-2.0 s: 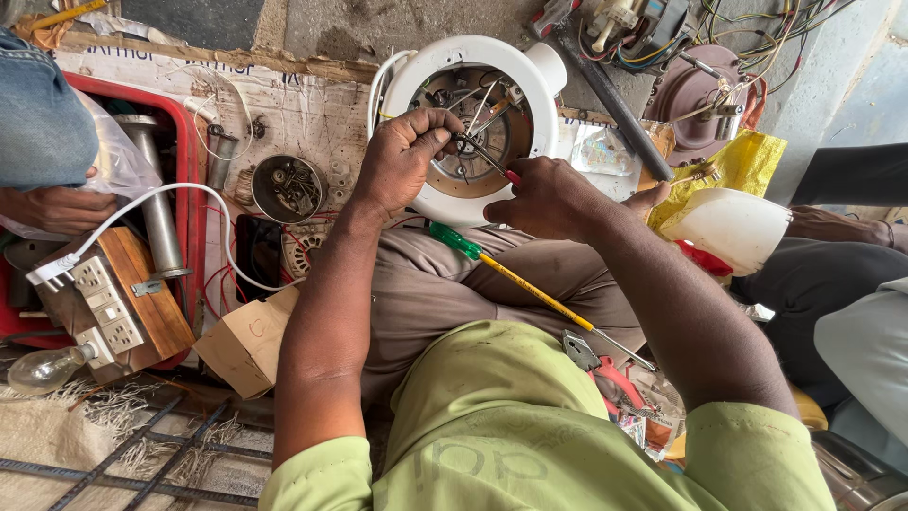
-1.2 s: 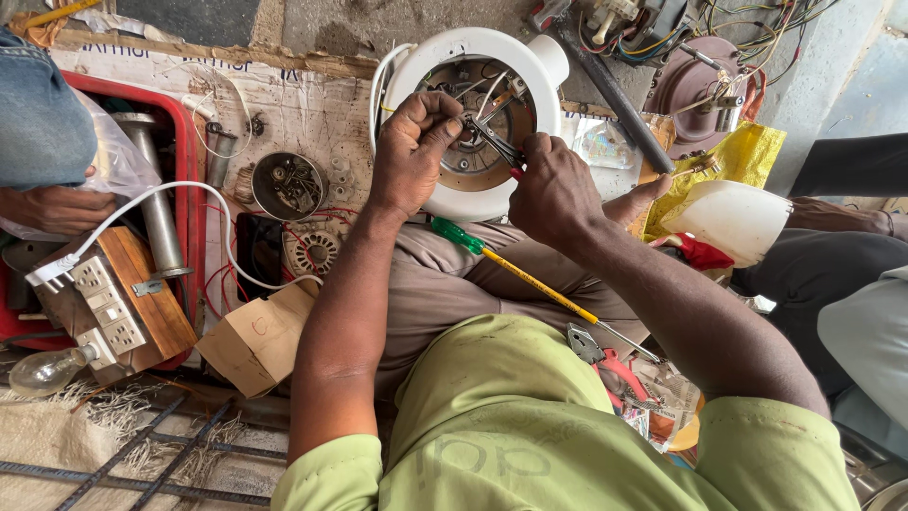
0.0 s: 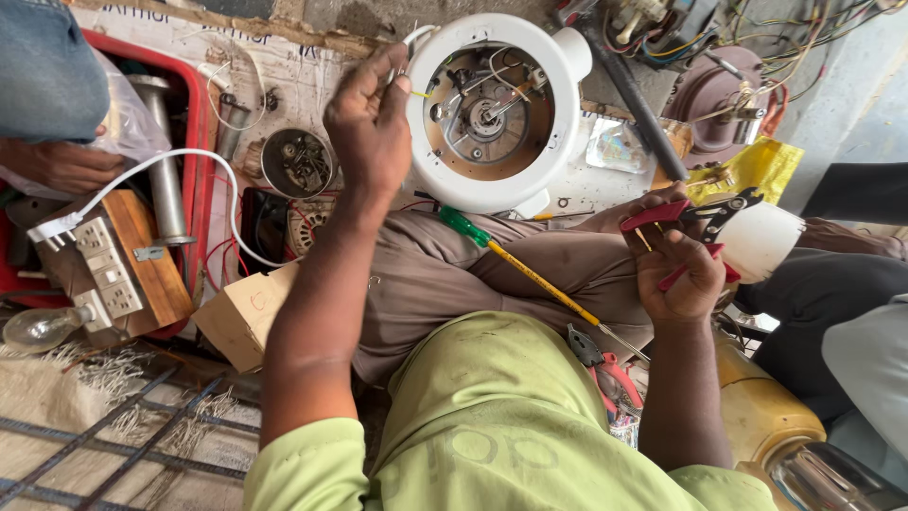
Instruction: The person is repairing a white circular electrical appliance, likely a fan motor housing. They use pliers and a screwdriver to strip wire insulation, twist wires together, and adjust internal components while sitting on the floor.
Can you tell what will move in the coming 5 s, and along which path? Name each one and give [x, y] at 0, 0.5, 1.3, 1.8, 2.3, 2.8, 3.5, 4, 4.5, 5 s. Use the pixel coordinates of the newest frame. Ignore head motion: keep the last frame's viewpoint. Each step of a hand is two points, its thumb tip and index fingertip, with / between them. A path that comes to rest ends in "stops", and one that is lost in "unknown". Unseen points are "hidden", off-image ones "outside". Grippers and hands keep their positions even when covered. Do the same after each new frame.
white round appliance housing: [487, 114] [487, 114] [487, 114] [487, 114] [487, 114] [449, 101] [451, 106] [465, 100] [467, 119] [467, 119]
small pink-handled wire stripper: [695, 227] [688, 213] [665, 197] [591, 166] [563, 174] stops
left hand: [402, 73]/[407, 67] [435, 90]/[434, 77] [418, 80]/[420, 64] [473, 124]/[471, 111] [403, 120]/[403, 104] [419, 38]/[424, 24] [444, 44]/[447, 25] [434, 43]/[437, 26] [434, 65]/[446, 50] [449, 89]/[459, 72]
right hand: [674, 239]/[672, 194] [665, 235]/[657, 192] [651, 208]/[643, 187] [565, 185]/[604, 164] [598, 50]/[604, 23] [478, 61]/[471, 17] [476, 71]/[467, 22] [463, 104]/[469, 85] [466, 96]/[469, 92] [465, 84]/[463, 92]

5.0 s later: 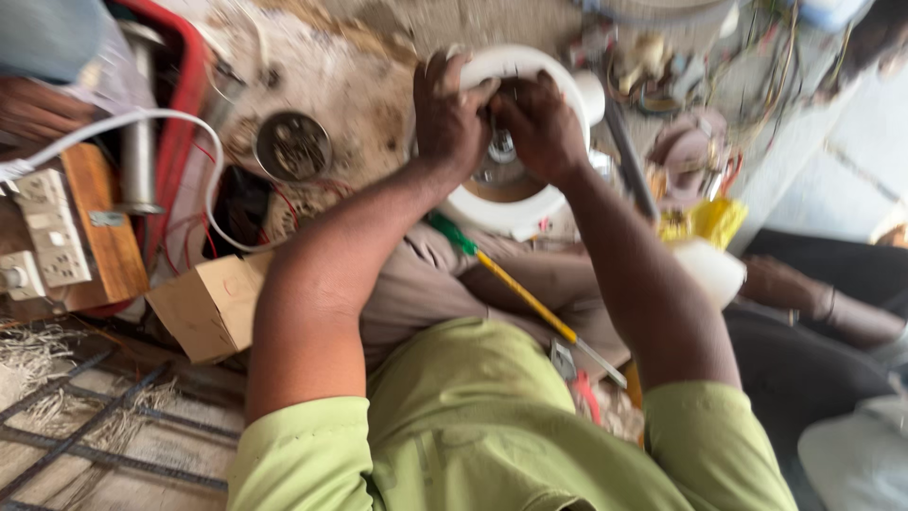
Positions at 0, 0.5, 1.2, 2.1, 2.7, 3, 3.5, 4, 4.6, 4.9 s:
large red-handled pliers: [579, 383] [579, 383] [593, 408] [512, 204] [522, 230] [559, 225] [562, 236] [534, 224] [466, 168] [467, 164]
left hand: [474, 109]/[487, 95] [438, 79]/[446, 83] [470, 109]/[470, 111] [447, 91]/[440, 95] [394, 79]/[381, 59] [452, 86]/[451, 107] [425, 96]/[418, 99] [463, 101]/[460, 110] [440, 82]/[445, 75] [441, 91]/[444, 75]
right hand: [499, 106]/[494, 114] [662, 356]/[647, 339] [598, 456]/[594, 413] [501, 276]/[493, 266] [544, 321]/[525, 296] [561, 324]/[555, 298] [565, 338]/[555, 309] [549, 326]/[530, 296] [479, 256]/[459, 229] [481, 259]/[462, 228]

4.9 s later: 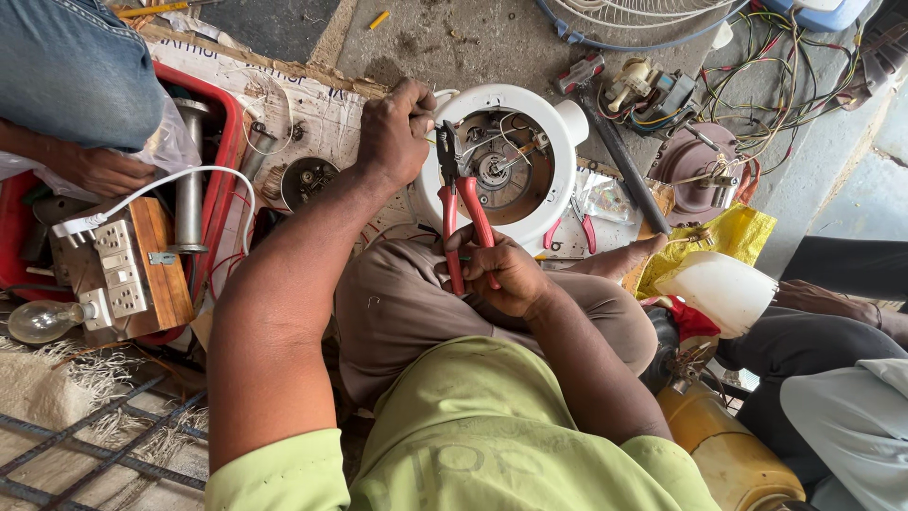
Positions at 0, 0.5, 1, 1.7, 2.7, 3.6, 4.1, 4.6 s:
large red-handled pliers: [455, 186] [458, 186] [458, 193] [463, 192] [445, 204] [475, 238] [498, 294] [484, 293]
left hand: [427, 120]/[428, 106] [431, 121]/[429, 108] [436, 126]/[434, 120] [441, 131]/[447, 122] [430, 137]/[427, 151] [462, 126]/[444, 134] [463, 149]/[460, 152] [461, 149]/[462, 155]
right hand: [475, 275]/[455, 247] [470, 281]/[444, 247] [468, 283]/[458, 268] [486, 289]/[474, 270] [446, 294]/[436, 274] [502, 330]/[487, 316] [544, 352]/[528, 341] [515, 334]/[512, 315]

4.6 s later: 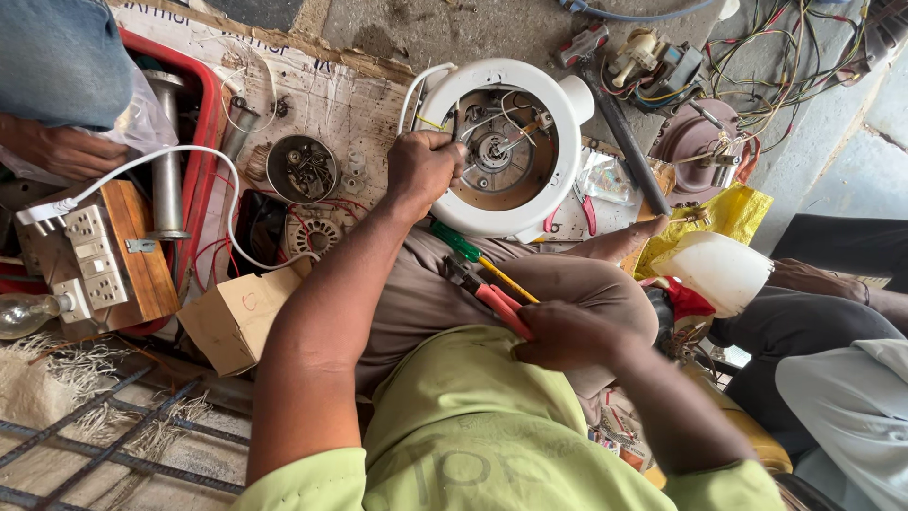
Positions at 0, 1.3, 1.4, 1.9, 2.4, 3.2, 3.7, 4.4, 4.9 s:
large red-handled pliers: [487, 294] [472, 253] [472, 253] [472, 253] [472, 253] [507, 296] [608, 214] [471, 192] [467, 191]
left hand: [464, 146]/[465, 151] [467, 148]/[467, 147] [466, 148]/[466, 148] [464, 141]/[468, 153] [461, 127]/[466, 137] [448, 133]/[454, 136] [440, 143]/[442, 149] [442, 126]/[439, 133] [437, 125]/[444, 128]
right hand: [518, 336]/[515, 317] [459, 101]/[465, 110] [458, 100]/[464, 110] [455, 108]/[461, 119] [514, 126]/[518, 152] [565, 352]/[532, 294] [577, 267]/[564, 263] [492, 278]/[476, 257] [484, 277]/[476, 257]

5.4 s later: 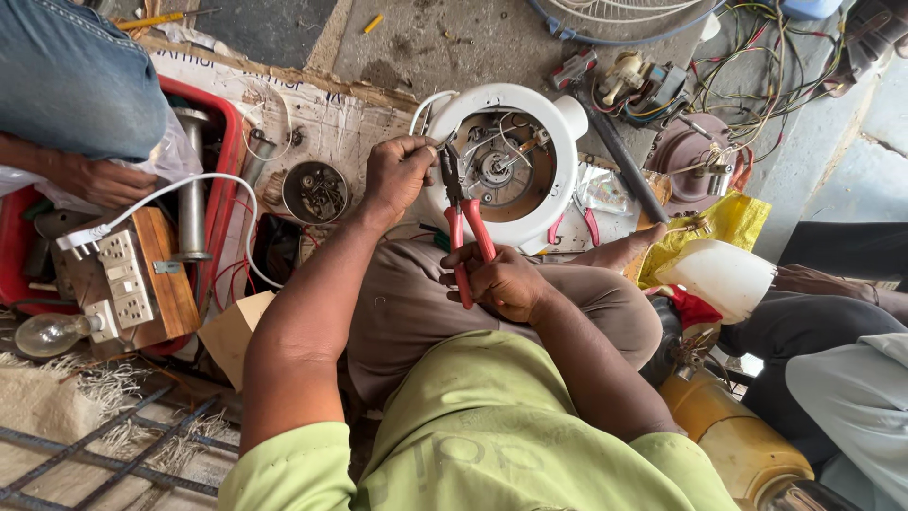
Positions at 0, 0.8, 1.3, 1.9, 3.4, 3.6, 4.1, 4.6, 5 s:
left hand: [432, 152]/[439, 150] [438, 133]/[438, 151] [428, 132]/[433, 142] [426, 135]/[407, 150] [428, 140]/[426, 149] [428, 145]/[426, 150] [428, 145]/[427, 157] [429, 142]/[426, 145] [435, 138]/[426, 143]
right hand: [475, 294]/[449, 265] [466, 291]/[458, 271] [468, 283]/[451, 261] [455, 267]/[453, 272] [458, 287]/[450, 273] [464, 292]/[444, 267] [461, 291]/[442, 266] [477, 284]/[451, 256] [460, 274]/[460, 261]

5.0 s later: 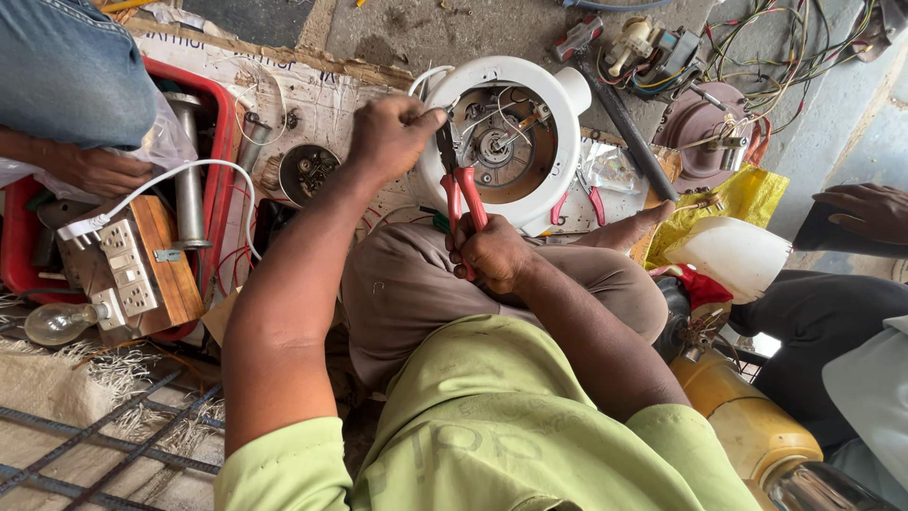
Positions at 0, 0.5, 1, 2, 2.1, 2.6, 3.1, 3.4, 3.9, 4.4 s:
large red-handled pliers: [457, 176] [452, 179] [462, 199] [464, 199] [458, 199] [438, 199] [436, 200] [440, 193] [445, 187] [437, 193]
left hand: [430, 115]/[421, 120] [416, 113]/[416, 124] [436, 122]/[422, 133] [438, 144]/[436, 141] [441, 142]/[434, 141] [461, 112]/[438, 151] [453, 119]/[447, 131] [463, 116]/[453, 133] [430, 123]/[425, 142] [422, 127]/[412, 139]
right hand: [461, 256]/[460, 243] [459, 258]/[455, 244] [456, 268]/[444, 250] [447, 274]/[447, 242] [435, 275]/[438, 274] [410, 274]/[414, 271] [419, 272]/[413, 262] [416, 273]/[406, 248] [415, 264]/[415, 249] [418, 254]/[419, 255]

